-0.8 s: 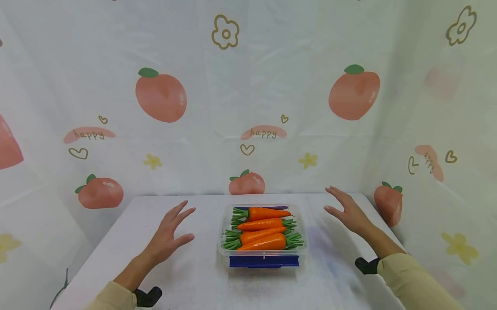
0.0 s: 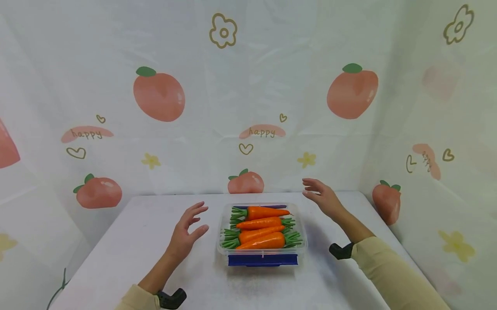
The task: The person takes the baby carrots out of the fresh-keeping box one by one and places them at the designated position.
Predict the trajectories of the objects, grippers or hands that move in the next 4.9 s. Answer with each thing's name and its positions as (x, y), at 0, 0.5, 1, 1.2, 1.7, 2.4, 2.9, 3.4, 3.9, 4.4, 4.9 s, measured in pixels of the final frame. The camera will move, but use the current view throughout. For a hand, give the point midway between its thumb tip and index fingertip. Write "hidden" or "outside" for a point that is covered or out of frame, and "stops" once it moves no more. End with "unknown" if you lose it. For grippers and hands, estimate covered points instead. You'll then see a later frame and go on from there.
orange carrot with green top: (262, 213) (262, 213) (262, 213) (262, 213) (260, 213) (259, 213) (258, 213) (257, 214) (261, 212) (263, 211) (265, 198)
left hand: (205, 218) (217, 225) (223, 231) stops
right hand: (302, 187) (283, 190) (268, 203) (265, 206) (258, 212) (249, 214) (241, 216) (244, 218) (250, 216) (252, 214) (254, 196)

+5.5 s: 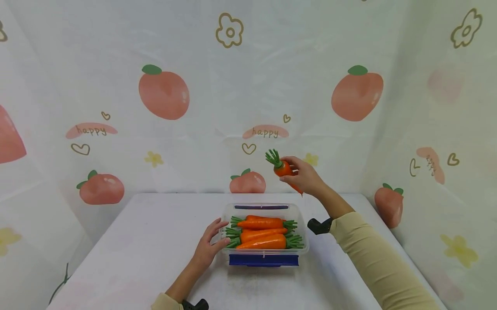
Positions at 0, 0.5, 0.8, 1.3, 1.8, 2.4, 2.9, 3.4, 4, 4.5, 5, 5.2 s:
orange carrot with green top: (287, 175) (307, 182) (312, 192) (315, 210) (317, 219) (314, 222) (310, 216) (309, 212) stops
right hand: (279, 170) (300, 171) (306, 178) (310, 202) (312, 213) (319, 226) (313, 219) (313, 215) (311, 190) (294, 183) (278, 193) (273, 198)

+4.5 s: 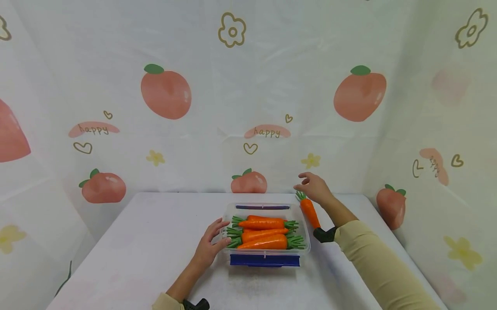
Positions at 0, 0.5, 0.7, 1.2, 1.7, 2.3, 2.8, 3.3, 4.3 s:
orange carrot with green top: (266, 224) (266, 224) (266, 224) (266, 224) (266, 224) (266, 224) (265, 225) (263, 203) (288, 178)
right hand: (295, 183) (280, 193) (275, 199) (264, 214) (264, 224) (267, 227) (268, 227) (264, 206) (290, 183)

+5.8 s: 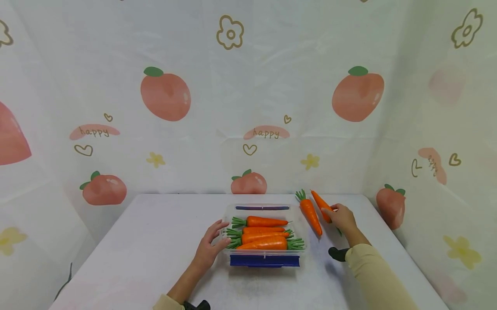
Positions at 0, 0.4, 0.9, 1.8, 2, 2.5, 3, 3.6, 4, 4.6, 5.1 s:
orange carrot with green top: (259, 236) (259, 236) (259, 236) (259, 236) (259, 236) (259, 236) (259, 236) (259, 236) (259, 236) (259, 233) (263, 221)
right hand: (327, 213) (326, 216) (327, 216) (314, 191) (308, 189) (292, 192) (276, 205) (263, 228) (260, 233) (259, 233) (266, 220)

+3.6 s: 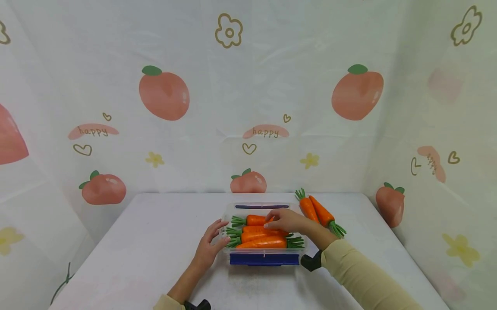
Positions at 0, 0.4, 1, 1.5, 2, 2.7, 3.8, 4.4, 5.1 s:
orange carrot with green top: (258, 235) (258, 235) (258, 232) (262, 220) (273, 202) (295, 188) (324, 194) (329, 205) (330, 208)
right hand: (263, 227) (260, 232) (259, 232) (266, 219) (278, 200) (302, 189) (329, 198) (336, 211) (337, 217)

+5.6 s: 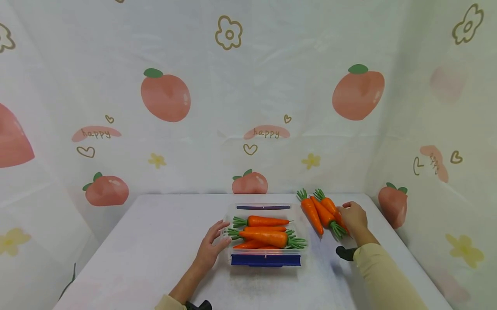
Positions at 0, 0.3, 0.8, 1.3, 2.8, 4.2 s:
orange carrot with green top: (270, 238) (270, 238) (270, 238) (270, 238) (268, 237) (277, 194)

